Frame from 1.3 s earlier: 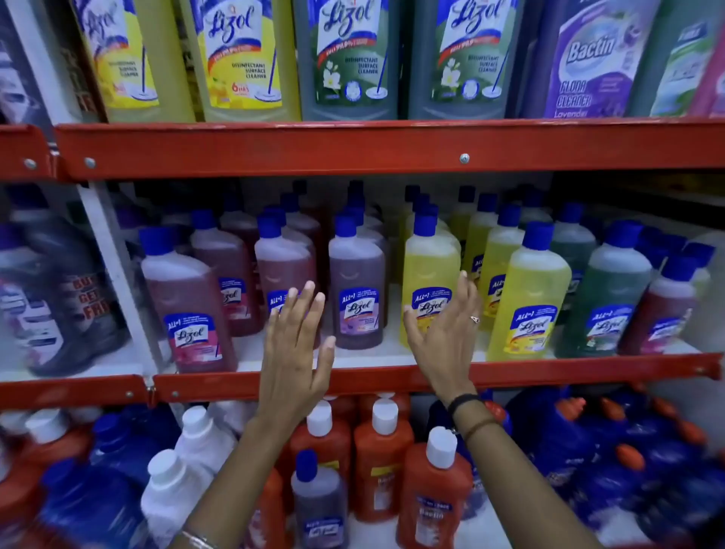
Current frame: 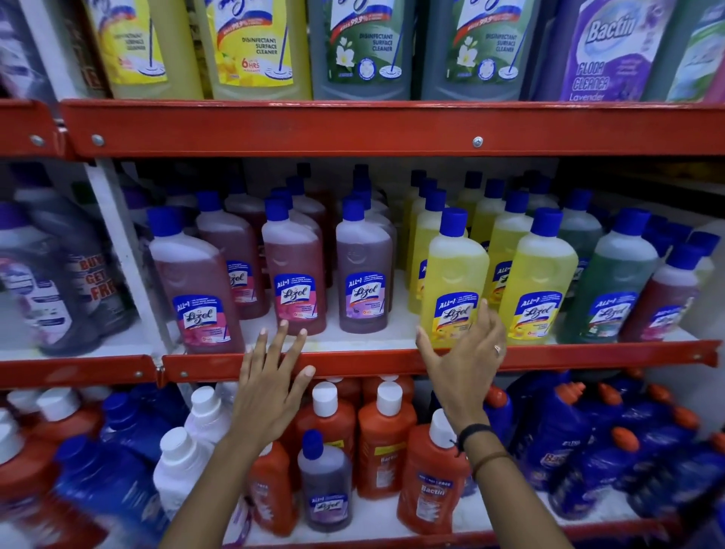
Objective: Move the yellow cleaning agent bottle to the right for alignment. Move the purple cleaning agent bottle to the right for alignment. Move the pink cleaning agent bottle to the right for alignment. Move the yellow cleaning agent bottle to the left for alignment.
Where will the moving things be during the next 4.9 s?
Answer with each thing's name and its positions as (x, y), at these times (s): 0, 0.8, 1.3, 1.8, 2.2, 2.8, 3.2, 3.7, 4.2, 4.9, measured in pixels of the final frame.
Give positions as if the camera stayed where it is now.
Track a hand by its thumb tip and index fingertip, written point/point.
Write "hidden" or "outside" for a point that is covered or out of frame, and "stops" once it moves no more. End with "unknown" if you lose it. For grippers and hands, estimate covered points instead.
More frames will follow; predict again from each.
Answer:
purple Lizol bottle with blue cap: (362, 269) (365, 271) (371, 281) stops
pink Lizol bottle with blue cap: (294, 271) (294, 271) (294, 271) (292, 263) (293, 268) (286, 285) (288, 285) (282, 285) stops
left hand: (310, 364)/(301, 331) (302, 368)/(291, 329) (280, 386)/(273, 344) (252, 394)/(248, 350) (242, 397)/(239, 351) (260, 372)/(237, 329) (267, 359)/(260, 313) (275, 338)/(282, 311) (352, 347)/(339, 303) (446, 337)/(420, 306)
right hand: (422, 325)/(482, 302) (334, 303)/(391, 278) (338, 324)/(398, 307) (264, 301)/(321, 265) (261, 304)/(328, 267) (267, 328)/(317, 306) (312, 324)/(310, 314) (375, 331)/(375, 312) (400, 322)/(395, 303) (493, 312)/(475, 297)

